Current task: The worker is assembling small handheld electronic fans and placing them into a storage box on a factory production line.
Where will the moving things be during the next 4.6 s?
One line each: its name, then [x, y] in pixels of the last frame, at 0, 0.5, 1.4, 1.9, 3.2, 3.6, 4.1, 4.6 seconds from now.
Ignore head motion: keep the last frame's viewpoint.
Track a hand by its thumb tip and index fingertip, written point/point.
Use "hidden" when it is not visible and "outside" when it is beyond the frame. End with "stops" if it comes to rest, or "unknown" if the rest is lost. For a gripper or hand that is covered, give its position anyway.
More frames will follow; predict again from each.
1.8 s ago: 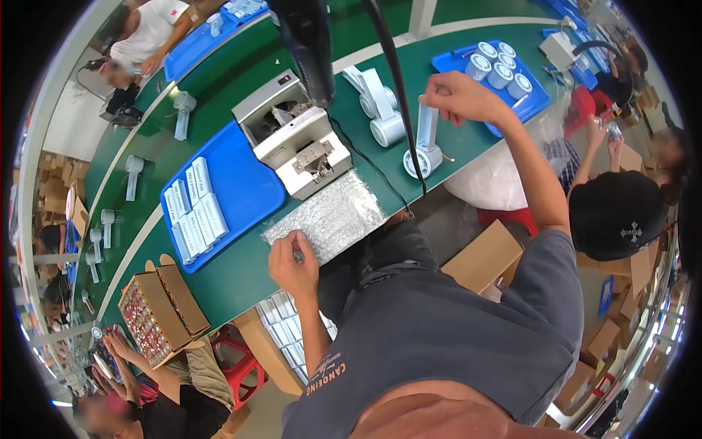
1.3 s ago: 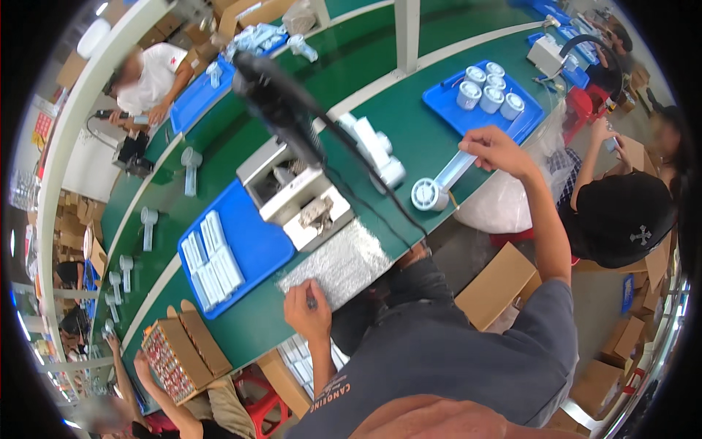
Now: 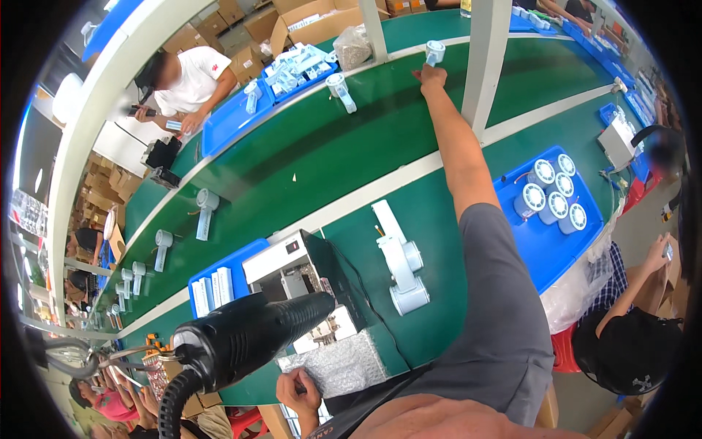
light blue handheld fan: [434, 53] [426, 71] stops
light blue handheld fan: [404, 279] [404, 279] [404, 279] [404, 279] [319, 388] [220, 288] [258, 224] [226, 301]
light blue handheld fan: [397, 241] [397, 241] [397, 241] [397, 241] [395, 255] [413, 234] [481, 366] [279, 383]
round light blue fan head: [573, 218] [573, 218] [553, 204] [539, 299] stops
left hand: [301, 373]/[302, 375] [301, 368]/[299, 370] [311, 364]/[311, 364] [314, 361]/[314, 363] [338, 416]/[325, 375] [235, 315]/[223, 285] [263, 242]/[254, 224] [280, 399]/[277, 358]
right hand: [422, 62]/[423, 67] [385, 90]/[392, 89] [548, 200]/[566, 183] [478, 243]/[480, 216] [408, 250]/[421, 228] [409, 250]/[423, 216] [505, 398]/[497, 331] [307, 393]/[291, 369]

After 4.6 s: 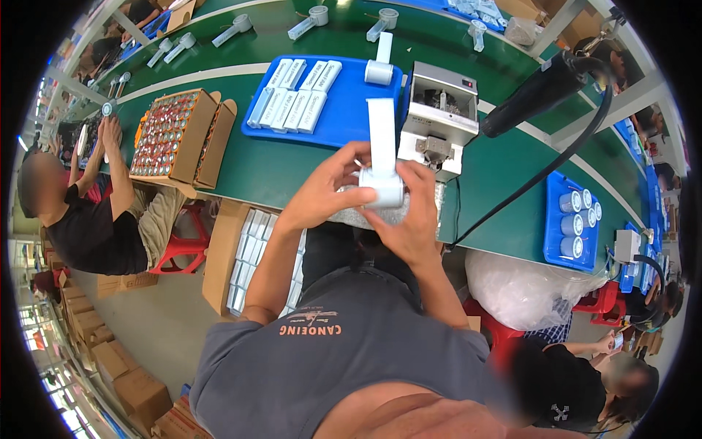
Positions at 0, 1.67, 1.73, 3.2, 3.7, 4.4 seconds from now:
light blue handheld fan: [382, 167] [383, 100] stops
light blue fan handle: [328, 76] [305, 75] [313, 72] [333, 162] [359, 177] [387, 172]
round light blue fan head: [571, 247] [571, 247] [571, 247] [571, 247] [580, 253] [459, 195]
left hand: [374, 182]/[379, 150] [316, 90]/[307, 61] [312, 90]/[305, 62] [336, 167]/[329, 148] [352, 185]/[360, 172] [378, 176]/[381, 163]
right hand: [365, 209]/[399, 163] [528, 269]/[523, 253] [531, 254]/[528, 244] [556, 245]/[554, 242] [568, 244]/[590, 260] [428, 216]/[455, 184]

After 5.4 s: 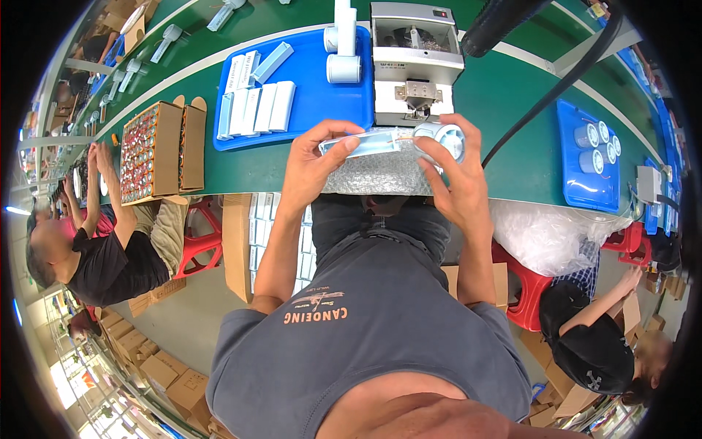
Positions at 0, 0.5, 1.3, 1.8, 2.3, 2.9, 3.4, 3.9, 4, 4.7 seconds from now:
light blue fan handle: [365, 143] [368, 125] [368, 133] [379, 136] [398, 136] [389, 123] [378, 109] [446, 219] [457, 215] [577, 56]
round light blue fan head: [439, 143] [409, 157] [404, 161] [409, 157] [414, 168] [388, 162] [397, 169] [383, 232] [398, 228] [551, 35]
left hand: [355, 140]/[358, 134] [408, 144]/[389, 115] [410, 147]/[394, 123] [433, 168]/[404, 129] [434, 167]/[409, 126] [408, 154]/[384, 120] [409, 160]/[396, 125] [394, 225]/[418, 207] [411, 221]/[427, 209] [384, 180]/[380, 180]
right hand: [427, 161]/[423, 139] [400, 176]/[406, 134] [405, 163]/[438, 131] [409, 158]/[440, 134] [401, 157]/[444, 132] [392, 154]/[396, 130] [427, 156]/[433, 155] [461, 231]/[454, 191] [472, 208]/[462, 199] [553, 58]/[545, 67]

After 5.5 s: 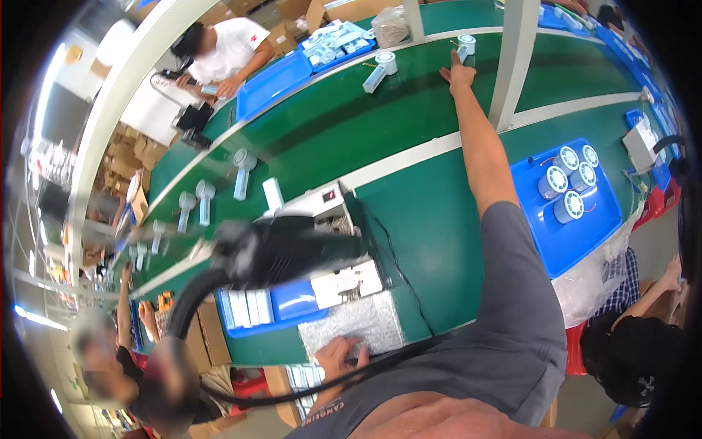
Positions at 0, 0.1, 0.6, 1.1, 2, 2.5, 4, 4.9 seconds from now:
light blue fan handle: [462, 55] [482, 59] stops
round light blue fan head: [466, 44] [490, 48] stops
light blue fan handle: [255, 243] [256, 242] [259, 238] [267, 282] [314, 316] [320, 317] [312, 337] [346, 332]
round light blue fan head: [568, 206] [568, 206] [568, 206] [583, 204] [375, 391] [375, 380] [360, 355] [356, 362]
left hand: [364, 349]/[359, 343] [372, 340]/[367, 335] [265, 237]/[251, 232] [274, 282]/[270, 259] [330, 315]/[328, 289] [340, 318]/[334, 289] [345, 344]/[330, 315] [378, 369]/[355, 325]
right hand: [453, 55]/[457, 62] [473, 65]/[482, 68] [475, 176]/[472, 160] [574, 202]/[598, 198] [403, 399]/[366, 359] [404, 385]/[366, 355] [381, 351]/[365, 340] [375, 384]/[364, 344]

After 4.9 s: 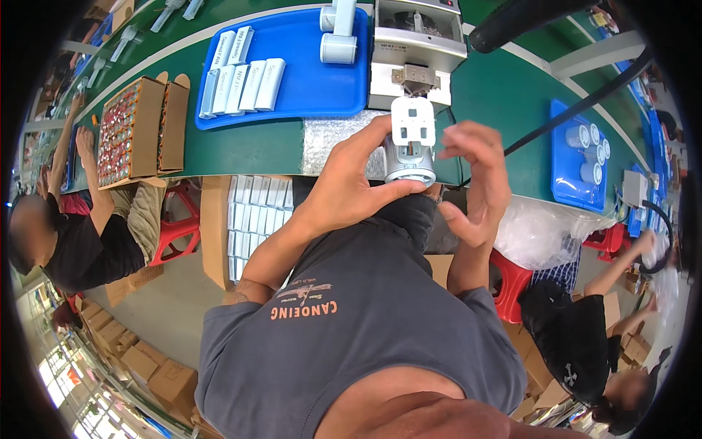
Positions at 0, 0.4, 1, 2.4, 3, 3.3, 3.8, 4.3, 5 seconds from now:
light blue fan handle: [412, 123] [439, 144] [438, 147] [396, 103] [464, 206] [489, 237] [561, 111] [558, 23] [550, 16]
round light blue fan head: [409, 167] [405, 158] [400, 156] [371, 137] [402, 214] [445, 231] [527, 86] [566, 20] [561, 15]
left hand: [416, 190]/[413, 125] [417, 183]/[425, 122] [416, 185]/[421, 126] [396, 143]/[375, 107] [422, 192]/[433, 206] [464, 219]/[458, 226] [372, 156]/[371, 157] [353, 160]/[349, 162] [348, 151]/[340, 154]
right hand: [416, 206]/[444, 137] [426, 157]/[439, 124] [430, 157]/[440, 123] [401, 141]/[404, 140] [432, 216]/[437, 208] [501, 227]/[485, 223] [575, 109]/[558, 106] [554, 20]/[556, 30] [522, 10]/[527, 10]

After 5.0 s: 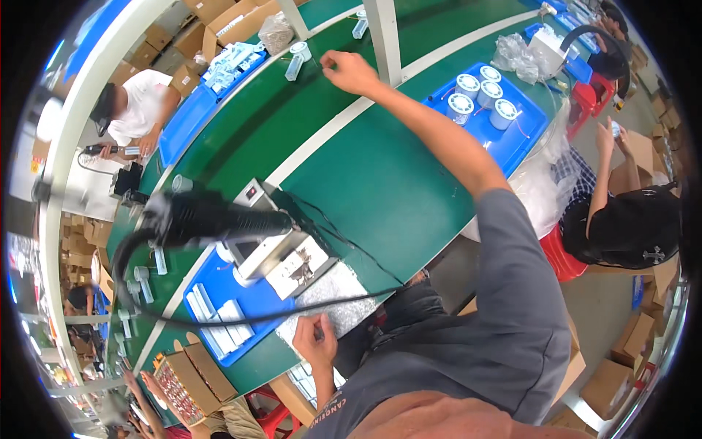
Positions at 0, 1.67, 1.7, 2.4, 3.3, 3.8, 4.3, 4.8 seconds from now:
light blue fan handle: [204, 300] [204, 300] [204, 300] [203, 286] [250, 281] [253, 288] [265, 316] [270, 324]
round light blue fan head: [503, 113] [357, 347] [357, 345] [355, 333] [326, 319] [323, 323] [320, 309] [325, 313]
left hand: [325, 316]/[322, 321] [342, 336]/[340, 336] [338, 335]/[338, 336] [216, 278]/[203, 281] [247, 271]/[245, 257] [252, 280]/[246, 265] [304, 310]/[267, 283] [310, 314]/[271, 291]
right hand: [333, 68]/[337, 59] [361, 342]/[337, 329] [361, 341]/[339, 329] [360, 316]/[346, 316] [326, 308]/[314, 299] [323, 317]/[309, 305] [335, 323]/[317, 269] [341, 327]/[319, 270]

